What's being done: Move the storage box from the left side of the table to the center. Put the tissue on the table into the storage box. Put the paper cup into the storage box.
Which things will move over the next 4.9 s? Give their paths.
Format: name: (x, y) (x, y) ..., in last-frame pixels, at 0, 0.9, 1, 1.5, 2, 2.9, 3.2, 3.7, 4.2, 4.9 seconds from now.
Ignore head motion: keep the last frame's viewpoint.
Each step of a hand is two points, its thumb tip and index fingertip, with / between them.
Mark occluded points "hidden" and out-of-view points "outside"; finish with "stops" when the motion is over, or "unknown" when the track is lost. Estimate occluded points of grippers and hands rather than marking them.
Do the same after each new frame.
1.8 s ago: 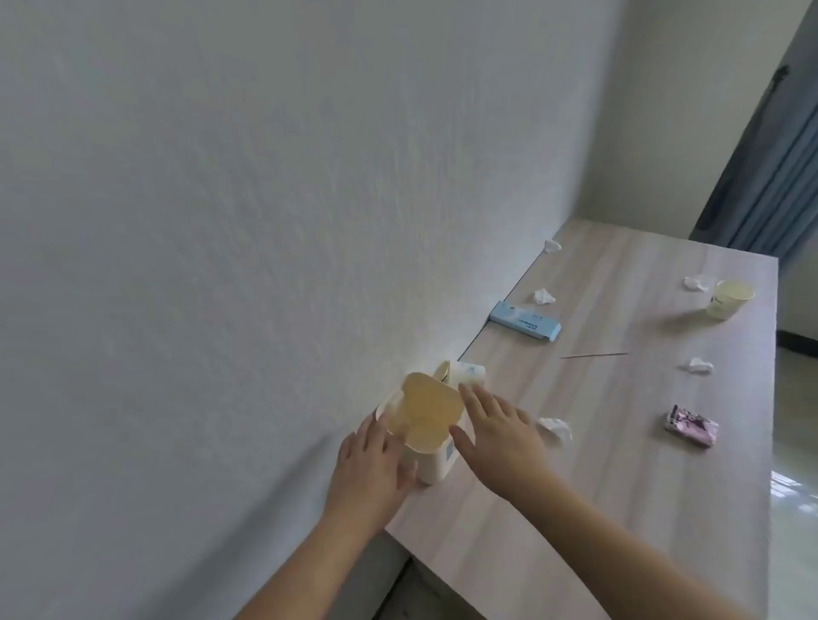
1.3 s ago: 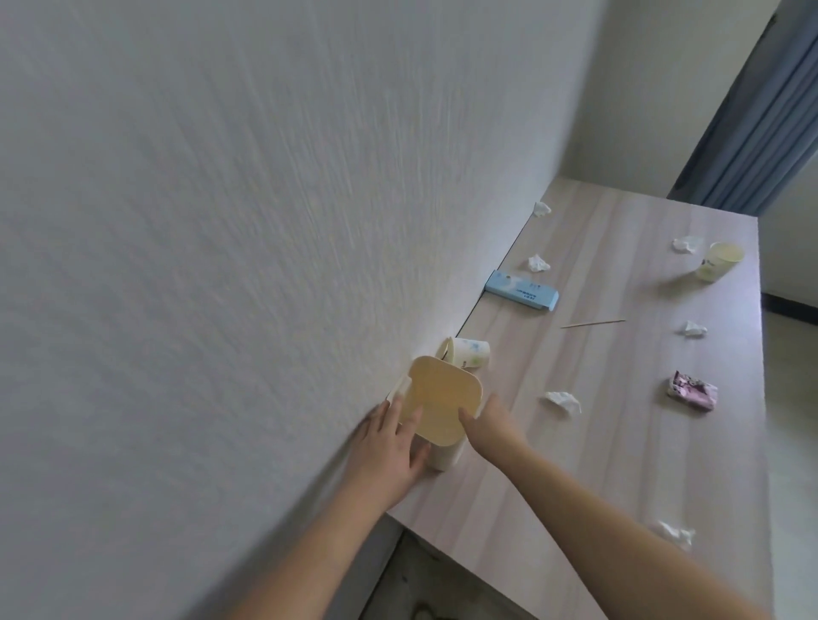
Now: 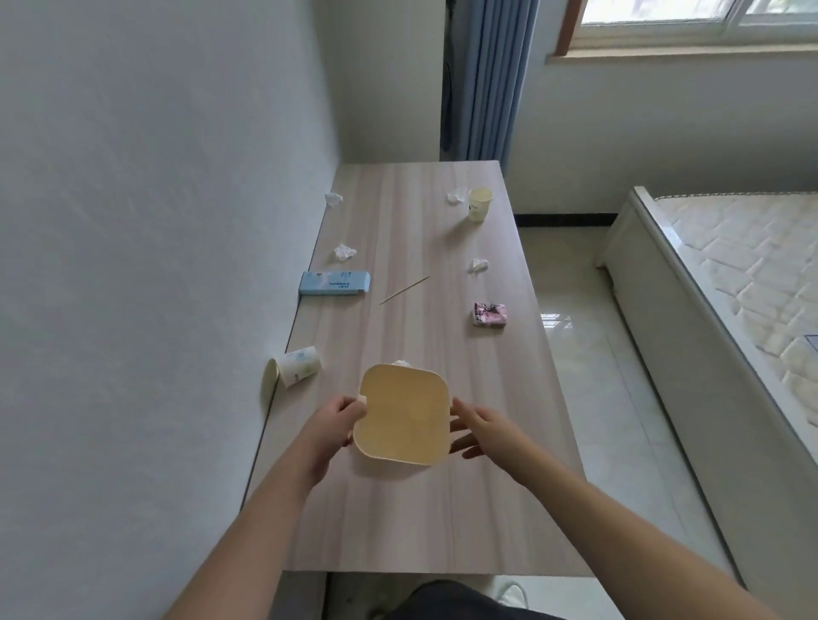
cream plastic storage box: (404, 414) (445, 423) (448, 423) (421, 414) (358, 412) (324, 405) (325, 402) (305, 404) (278, 423) (293, 421)
crumpled white tissue: hidden (509, 452) (509, 433) (458, 405) hidden hidden hidden hidden hidden hidden
crumpled white tissue: (401, 363) (401, 363) (401, 363) (401, 363) (401, 363) (398, 387) (351, 357) hidden hidden hidden
printed paper cup: (295, 367) (295, 367) (295, 367) (295, 367) (295, 367) (295, 367) (295, 367) (295, 367) (292, 365) (311, 328)
left hand: (367, 410)/(369, 416) (408, 435)/(412, 429) (411, 437)/(415, 429) (389, 430)/(390, 424) (322, 427)/(322, 425) (291, 420)/(292, 421) (295, 413)/(294, 418) (272, 419)/(275, 425) (245, 444)/(247, 446) (257, 441)/(262, 442)
right hand: (452, 401)/(439, 418) (520, 451)/(515, 453) (518, 431)/(516, 436) (470, 416)/(458, 391) (422, 366)/(419, 347) (400, 385)/(403, 386) (357, 363)/(356, 360) (319, 351)/(323, 356) (290, 360)/(285, 344) (303, 348)/(313, 324)

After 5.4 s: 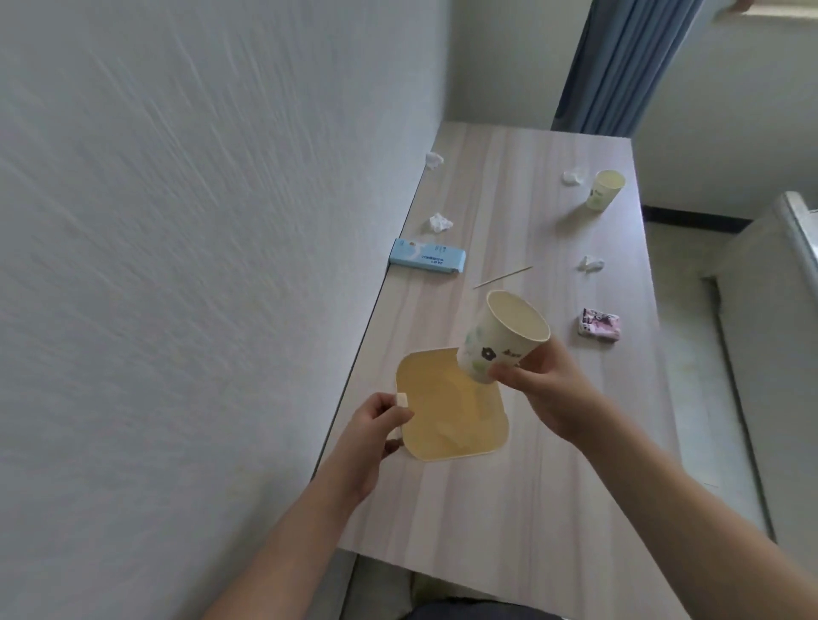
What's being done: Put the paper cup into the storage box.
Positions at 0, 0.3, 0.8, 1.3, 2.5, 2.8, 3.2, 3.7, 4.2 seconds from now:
cream plastic storage box: (450, 407) (480, 417) (569, 469) (712, 576) (783, 578) outside outside outside outside
printed paper cup: (502, 336) (533, 402) (588, 457) (629, 538) (710, 573) (741, 565) outside outside outside
left hand: (412, 418)/(411, 413) (452, 424)/(447, 417) (545, 469)/(527, 460) (685, 572)/(639, 543) (748, 576)/(691, 537) (782, 557)/(737, 527) outside outside outside
right hand: (485, 375)/(492, 313) (536, 401)/(536, 342) (583, 497)/(604, 417) (639, 603)/(650, 509) outside outside outside outside outside

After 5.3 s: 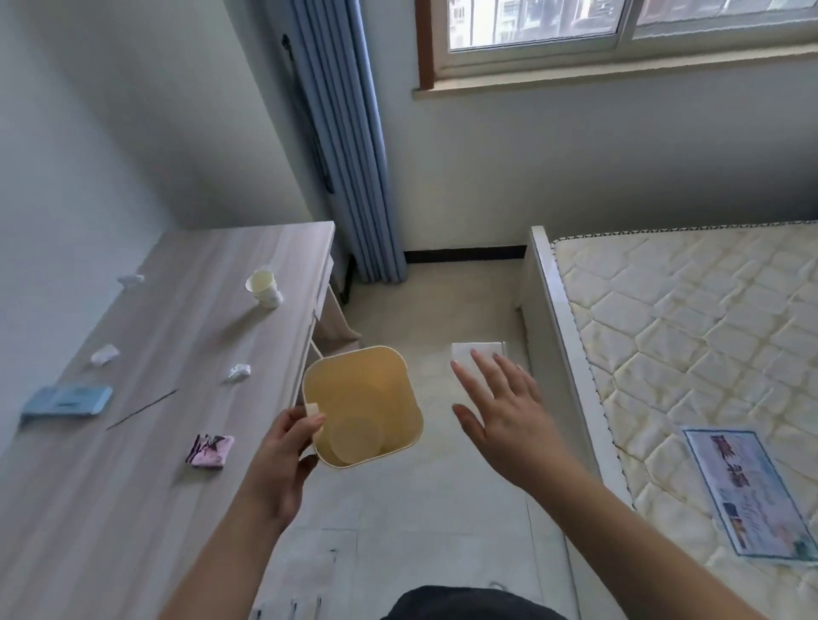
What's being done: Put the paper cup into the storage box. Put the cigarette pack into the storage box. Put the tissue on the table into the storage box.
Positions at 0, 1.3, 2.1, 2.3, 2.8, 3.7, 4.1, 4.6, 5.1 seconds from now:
cream plastic storage box: (362, 407) (34, 537) (71, 502) (80, 498) (82, 495) (50, 550) (57, 545) (95, 452) (134, 380)
printed paper cup: (354, 436) (43, 561) (82, 517) (89, 516) (90, 516) (68, 578) (63, 573) (102, 476) (145, 393)
pink cigarette pack: (210, 450) (210, 450) (217, 452) (228, 445) (71, 424) outside (53, 544) (100, 448) (139, 376)
left hand: (326, 418)/(323, 413) outside (32, 547)/(44, 547) (42, 541)/(54, 544) (44, 534)/(60, 537) (28, 590)/(32, 595) (15, 597)/(30, 593) (62, 485)/(69, 489) (111, 401)/(115, 411)
right hand: (460, 401)/(457, 357) (172, 458)/(146, 430) (230, 444)/(198, 446) (222, 448)/(215, 435) (66, 417)/(78, 412) (17, 568)/(2, 581) (12, 498)/outside (176, 364)/(168, 362) (246, 362)/(232, 373)

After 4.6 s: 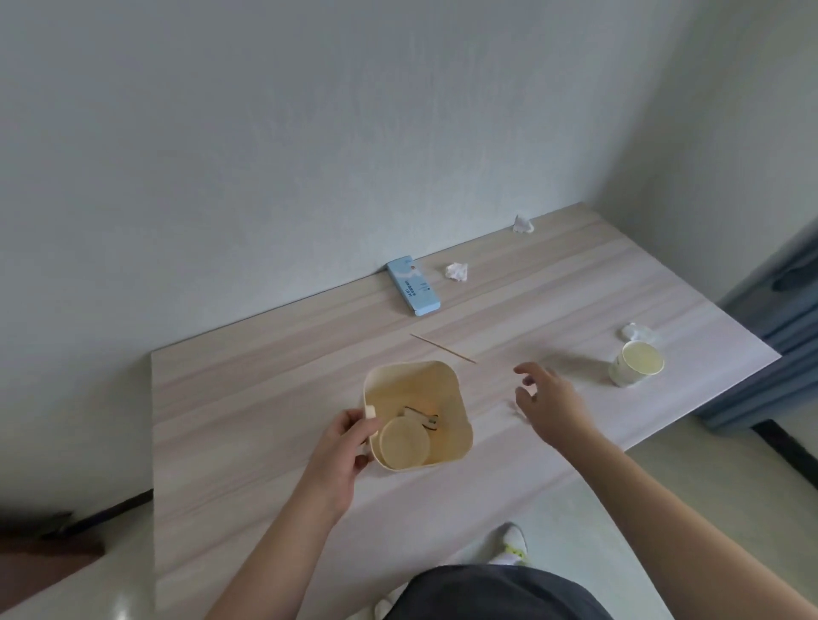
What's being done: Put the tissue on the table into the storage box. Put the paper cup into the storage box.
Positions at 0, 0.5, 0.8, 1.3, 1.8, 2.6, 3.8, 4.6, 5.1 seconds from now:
cream plastic storage box: (417, 415) (484, 371) (489, 363) (473, 358) (455, 357) (528, 320) (575, 306) (576, 313) (575, 323)
printed paper cup: (404, 442) (481, 395) (486, 386) (471, 380) (447, 378) (524, 339) (574, 321) (575, 329) (574, 340)
pink cigarette pack: (422, 417) (489, 371) (491, 363) (476, 356) (456, 355) (535, 320) (578, 305) (579, 311) (579, 321)
crumpled white tissue: (524, 405) (528, 412) (535, 370) (510, 359) hidden hidden hidden hidden hidden
crumpled white tissue: (636, 332) (636, 332) (636, 332) (636, 332) (636, 332) hidden (617, 269) hidden hidden
left hand: (382, 423)/(379, 419) (459, 379)/(450, 381) (465, 373)/(456, 376) (455, 364)/(442, 374) (433, 361)/(421, 367) (503, 324)/(497, 328) (556, 308)/(546, 312) (557, 317)/(547, 319) (555, 327)/(543, 329)
right hand: (520, 389)/(513, 374) (546, 414)/(524, 404) (539, 374)/(530, 370) (515, 362)/(500, 352) (521, 340)/(512, 328) (631, 304)/(623, 290) (610, 277)/(609, 267) (638, 367)/(616, 325) (636, 362)/(620, 323)

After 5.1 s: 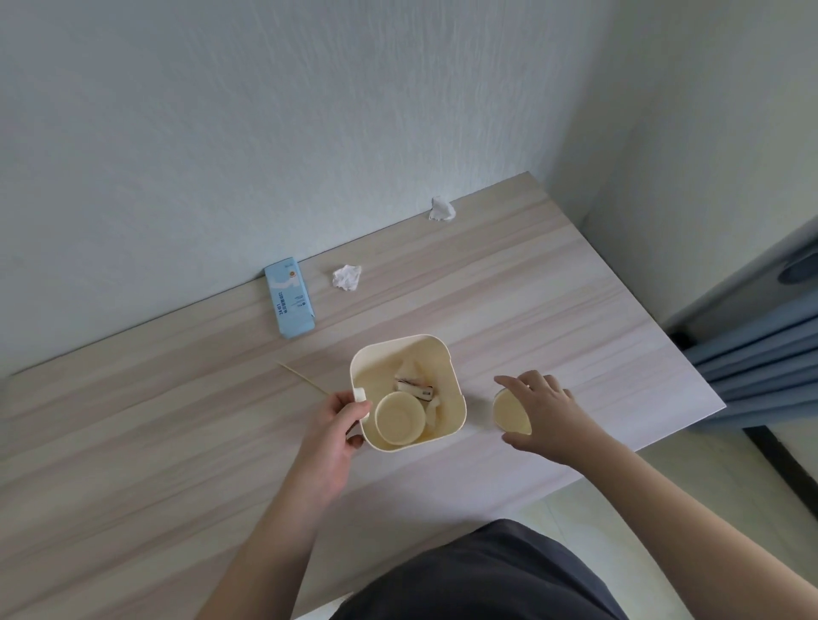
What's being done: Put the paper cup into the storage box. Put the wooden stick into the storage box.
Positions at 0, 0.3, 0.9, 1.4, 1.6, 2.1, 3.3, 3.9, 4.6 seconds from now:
cream plastic storage box: (408, 392) (388, 406) (291, 474) (219, 514) (210, 513) (215, 470) (222, 462) (248, 448) (219, 476)
printed paper cup: (400, 418) (379, 433) (273, 512) hidden hidden hidden hidden hidden hidden
pink cigarette pack: (417, 389) (395, 402) (303, 454) (212, 505) (212, 509) (218, 465) (228, 460) (245, 448) (216, 474)
printed paper cup: (514, 410) (493, 359) (293, 484) (215, 544) (203, 545) (211, 503) (221, 492) (240, 480) (209, 505)
thin wooden stick: (308, 381) (308, 381) (308, 381) (308, 381) (308, 381) (308, 381) (302, 356) (288, 440) (224, 426)
left hand: (370, 405)/(369, 399) (352, 420)/(348, 418) (258, 492)/(255, 484) (174, 546)/(184, 529) (155, 548)/(179, 524) (169, 505)/(178, 494) (182, 492)/(179, 485) (210, 468)/(203, 465) (179, 497)/(177, 488)
right hand: (502, 432)/(497, 373) (476, 390)/(487, 320) (276, 525)/(268, 441) (184, 541)/(187, 468) (235, 448)/(240, 408) (321, 394)/(324, 382) (327, 391)/(325, 398) (315, 429)/(310, 439) (227, 440)/(229, 421)

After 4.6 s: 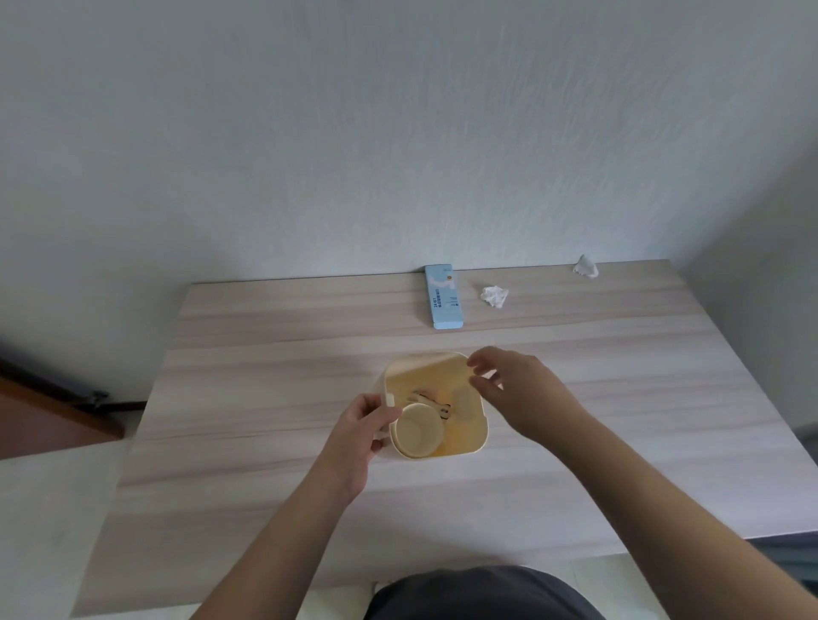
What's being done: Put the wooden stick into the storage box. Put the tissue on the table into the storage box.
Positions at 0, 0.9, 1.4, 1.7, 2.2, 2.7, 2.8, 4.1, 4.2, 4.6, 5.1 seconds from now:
cream plastic storage box: (436, 407) (477, 335) (485, 305) (494, 296) (529, 293) (532, 291) (527, 293) (526, 349) (519, 360) (470, 375) (427, 360)
pink cigarette pack: (433, 404) (481, 333) (487, 302) (497, 294) (534, 290) (536, 288) (530, 288) hidden hidden (467, 371) (428, 357)
printed paper cup: (418, 430) (469, 356) (480, 322) (490, 314) (525, 308) (528, 304) (523, 306) (515, 368) (506, 379) (450, 395) (415, 382)
thin wooden stick: (435, 371) (453, 325) (461, 305) (470, 298) (505, 293) (509, 291) (503, 291) hidden hidden hidden hidden
crumpled white tissue: (495, 297) (495, 297) (493, 292) (495, 297) (570, 281) (569, 277) (570, 276) (511, 341) (500, 348) (441, 356) (405, 348)
left hand: (403, 412)/(394, 406) (449, 341)/(443, 341) (460, 313)/(452, 317) (471, 305)/(460, 307) (508, 298)/(494, 300) (516, 293)/(497, 299) (510, 294)/(493, 300) (501, 357)/(488, 353) (492, 367)/(480, 363) (435, 383)/(424, 379) (394, 368)/(389, 367)
right hand: (472, 375)/(467, 363) (522, 307)/(513, 292) (504, 302)/(490, 285) (505, 313)/(494, 304) (571, 280)/(567, 275) (576, 276)/(572, 277) (576, 276)/(573, 276) (529, 344)/(519, 338) (521, 357)/(509, 346) (501, 353)/(490, 341) (499, 294)/(492, 290)

